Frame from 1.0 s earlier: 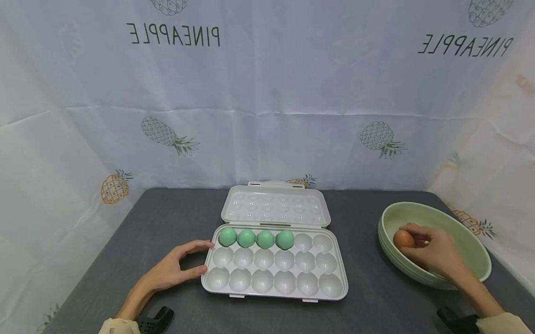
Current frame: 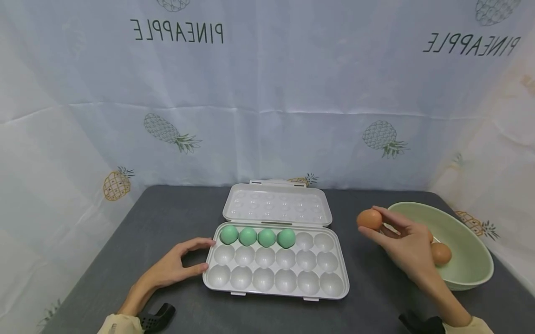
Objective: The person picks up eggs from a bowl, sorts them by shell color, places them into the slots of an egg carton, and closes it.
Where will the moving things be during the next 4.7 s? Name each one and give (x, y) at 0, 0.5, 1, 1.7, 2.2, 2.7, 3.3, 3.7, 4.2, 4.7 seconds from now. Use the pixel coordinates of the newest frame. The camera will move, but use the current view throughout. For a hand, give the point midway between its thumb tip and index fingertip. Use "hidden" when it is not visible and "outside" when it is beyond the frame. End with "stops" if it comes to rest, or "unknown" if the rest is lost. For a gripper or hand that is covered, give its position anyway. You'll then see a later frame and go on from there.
brown egg: (369, 220) (307, 221) (259, 233) (227, 250) (223, 254) stops
right hand: (372, 220) (304, 226) (252, 235) (218, 255) (217, 256) (216, 256) (217, 254) (247, 240) (326, 220) (394, 221)

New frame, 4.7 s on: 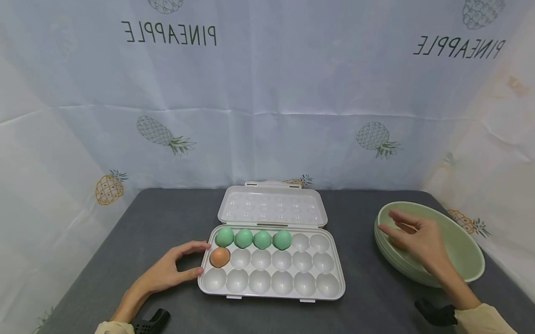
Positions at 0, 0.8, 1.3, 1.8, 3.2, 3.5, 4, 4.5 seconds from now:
brown egg: (398, 241) (400, 237) (401, 235) (399, 236) (325, 215) (283, 224) (246, 249) (242, 255)
right hand: (388, 220) (397, 233) (401, 238) (399, 239) (324, 215) (279, 225) (239, 252) (236, 258)

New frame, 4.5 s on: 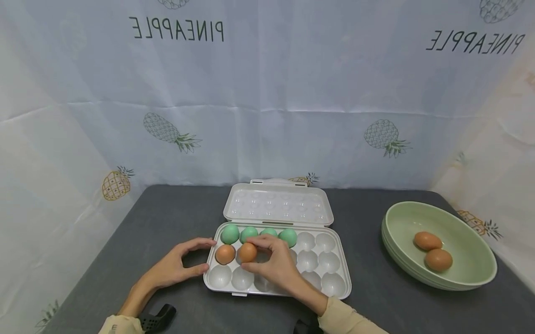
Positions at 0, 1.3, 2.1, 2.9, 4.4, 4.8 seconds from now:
brown egg: (438, 260) (438, 260) (438, 260) (436, 258) (434, 242) (429, 233)
right hand: (241, 256) (243, 252) (361, 221) (435, 246) (435, 246) (431, 232)

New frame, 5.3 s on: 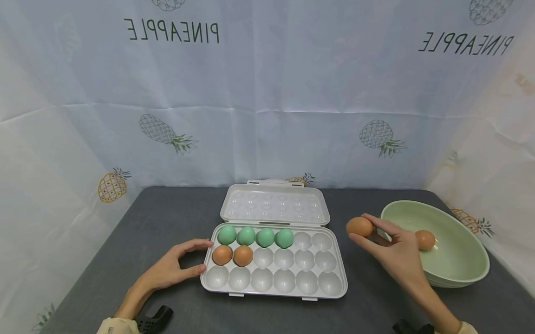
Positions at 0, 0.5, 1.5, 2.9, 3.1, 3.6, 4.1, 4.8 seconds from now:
brown egg: (359, 227) (295, 235) (263, 256) stops
right hand: (360, 228) (292, 238) (259, 258) (305, 235) (333, 224) (398, 215) (425, 221) (423, 232)

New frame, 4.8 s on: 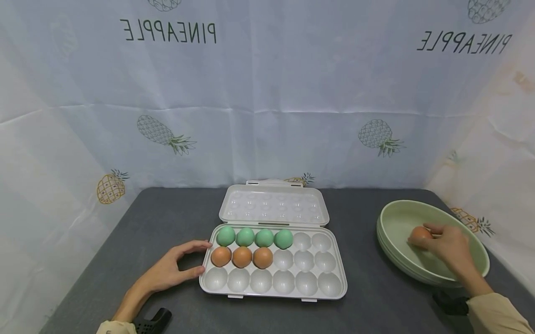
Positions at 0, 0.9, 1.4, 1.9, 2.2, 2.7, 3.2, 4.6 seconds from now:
brown egg: (420, 237) (419, 228) (423, 215) (377, 216) (337, 224) (288, 249) (283, 256) (283, 258)
right hand: (423, 231) (419, 229) (425, 214) (378, 213) (334, 226) (282, 250) (276, 260) (325, 222)

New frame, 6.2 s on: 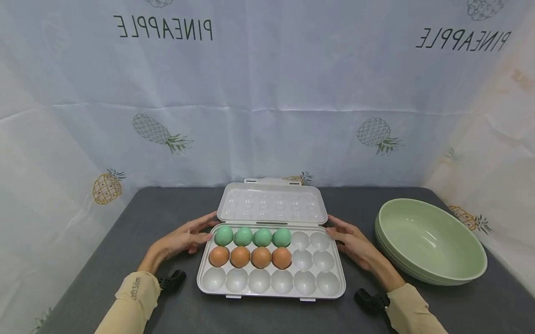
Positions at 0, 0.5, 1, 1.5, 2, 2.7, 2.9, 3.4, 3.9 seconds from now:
white plastic egg carton with hinged lid: (271, 242) (271, 232) (273, 236) (272, 255) (272, 260) stops
left hand: (213, 225) (211, 223) (209, 225) (201, 227) (203, 246) (221, 279) (223, 281) (229, 287) (230, 285)
right hand: (327, 223) (334, 217) (335, 212) (337, 224) (336, 240) (316, 286) (310, 289) (306, 290) (305, 294)

